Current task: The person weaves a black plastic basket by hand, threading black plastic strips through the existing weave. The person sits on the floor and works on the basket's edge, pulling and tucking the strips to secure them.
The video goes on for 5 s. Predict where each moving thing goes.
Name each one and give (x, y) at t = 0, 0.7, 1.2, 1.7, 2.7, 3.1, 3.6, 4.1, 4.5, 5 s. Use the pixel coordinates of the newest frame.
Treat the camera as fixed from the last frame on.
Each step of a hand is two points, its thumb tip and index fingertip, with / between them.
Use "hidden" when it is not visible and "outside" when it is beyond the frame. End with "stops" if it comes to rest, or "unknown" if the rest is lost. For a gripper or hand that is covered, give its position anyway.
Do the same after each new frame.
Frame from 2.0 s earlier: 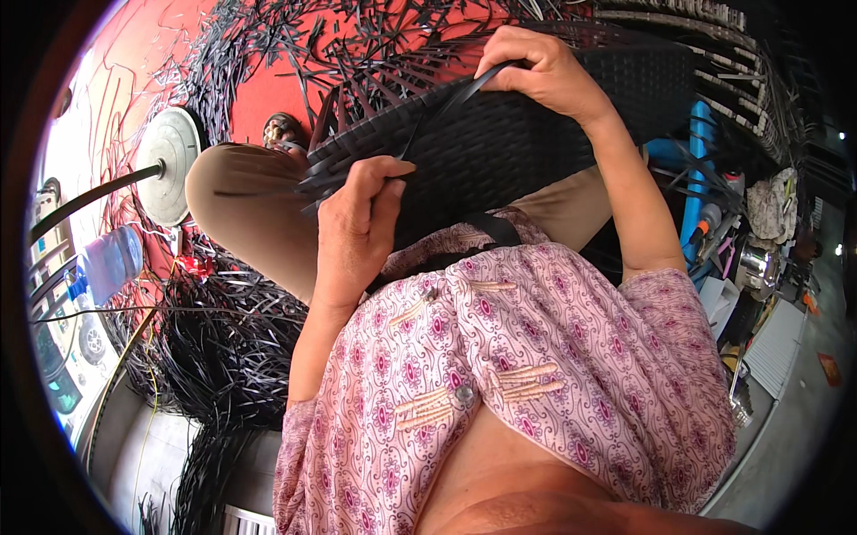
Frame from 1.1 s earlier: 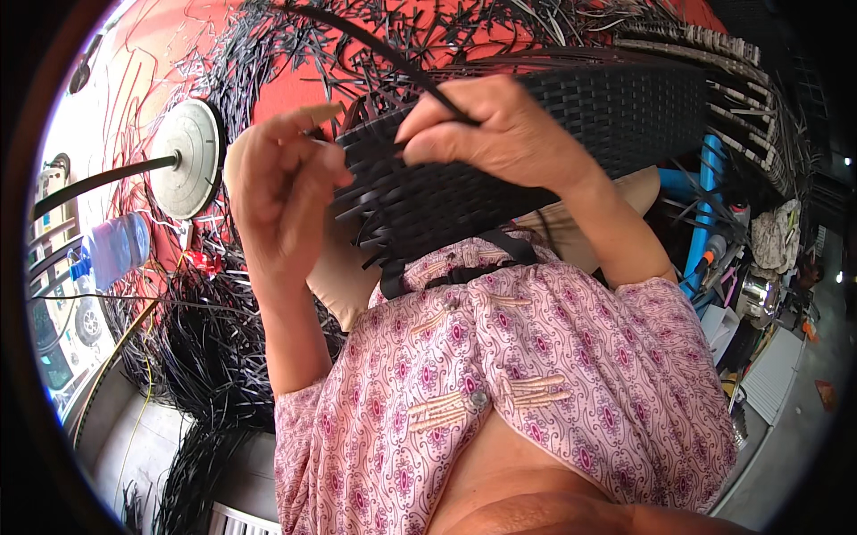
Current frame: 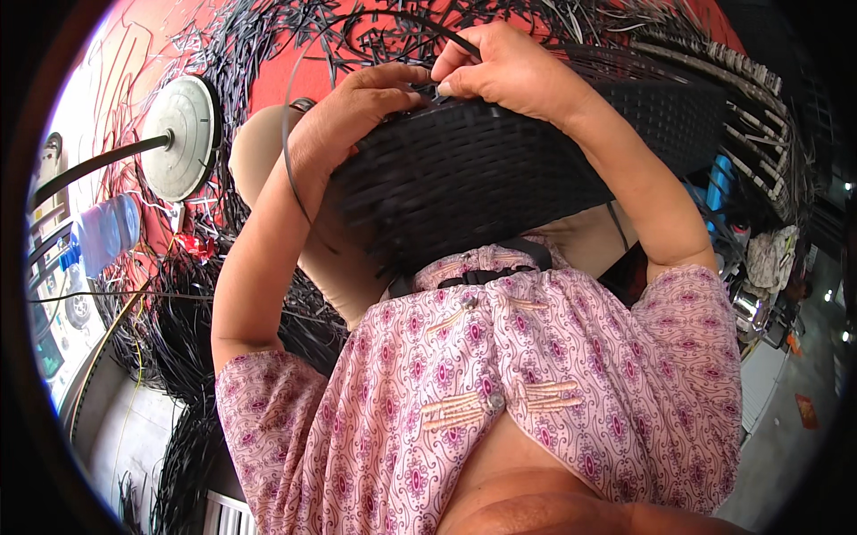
black woven plastic basket: (516, 163) (512, 167) (509, 162) (505, 157) stops
long black plastic strip: (462, 43) (467, 41) (455, 34) (457, 33) (450, 39) (453, 33) (450, 39) (449, 39) (440, 45) (439, 48)
left hand: (416, 98)/(430, 81) (368, 110)/(380, 106) (372, 101)/(396, 94) (368, 102)/(389, 99) (356, 106)/(389, 94) (365, 110)/(401, 98) (353, 105)/(389, 95) (353, 109)/(388, 99) (349, 103)/(382, 90) (343, 117)/(367, 100)
right hand: (446, 84)/(447, 81) (444, 78)/(448, 82) (439, 81)/(435, 80) (439, 79)/(433, 75) (436, 83)/(428, 73) (433, 78)/(427, 67) (432, 82)/(423, 73) (433, 82)/(424, 75) (432, 87)/(423, 81) (425, 86)/(421, 82)

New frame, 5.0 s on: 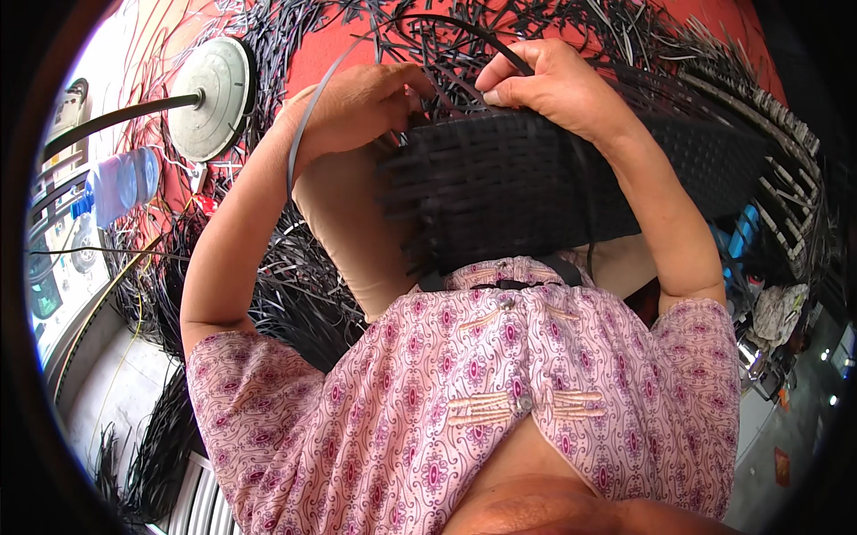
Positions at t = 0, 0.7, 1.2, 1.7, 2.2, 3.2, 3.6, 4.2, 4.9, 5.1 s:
black woven plastic basket: (556, 181) (567, 193) (571, 202) (576, 207) (558, 198) (547, 204) (587, 202) (566, 198) (574, 208) (625, 186)
long black plastic strip: (512, 58) (514, 63) (514, 77) (506, 83) (482, 80) (446, 79) (458, 124) (498, 86) (497, 91) (503, 85)
left hand: (400, 110)/(426, 97) (378, 113)/(379, 101) (348, 134)/(356, 119) (350, 167)/(346, 162) (333, 160)/(332, 150) (418, 145)/(404, 73) (419, 172)/(419, 97) (421, 167)/(413, 116) (484, 129)/(494, 93) (486, 117)/(484, 78)
right hand: (492, 95)/(487, 89) (502, 86)/(492, 96) (497, 92)/(487, 97) (495, 102)/(486, 100) (478, 99)/(482, 89) (457, 83)/(463, 84) (458, 126)/(475, 113) (499, 89)/(504, 86) (498, 92)/(516, 95) (491, 94)/(510, 91)

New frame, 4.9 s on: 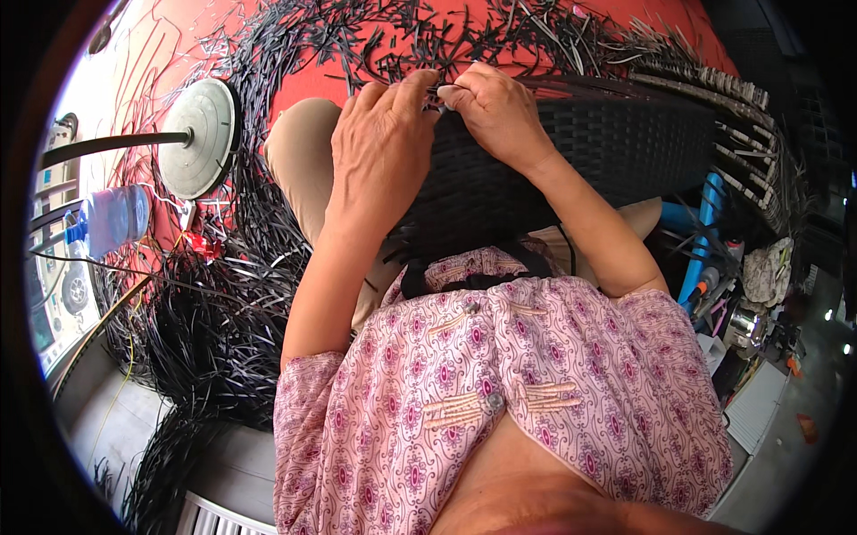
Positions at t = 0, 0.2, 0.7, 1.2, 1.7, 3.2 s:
black woven plastic basket: (522, 177) (568, 156) (536, 178) (528, 176) (534, 180) (510, 176)
long black plastic strip: (442, 90) (448, 87) (444, 94) (435, 101) (457, 100) (451, 95)
left hand: (432, 115)/(436, 86) (436, 113)/(431, 82) (432, 119)/(433, 90) (433, 113)/(437, 93) (436, 117)/(435, 102) (381, 130)/(372, 121)
right hand: (445, 93)/(462, 97) (440, 96)/(456, 94) (440, 105)/(458, 106) (448, 107)/(444, 111) (451, 112)/(467, 101) (445, 102)/(463, 94)

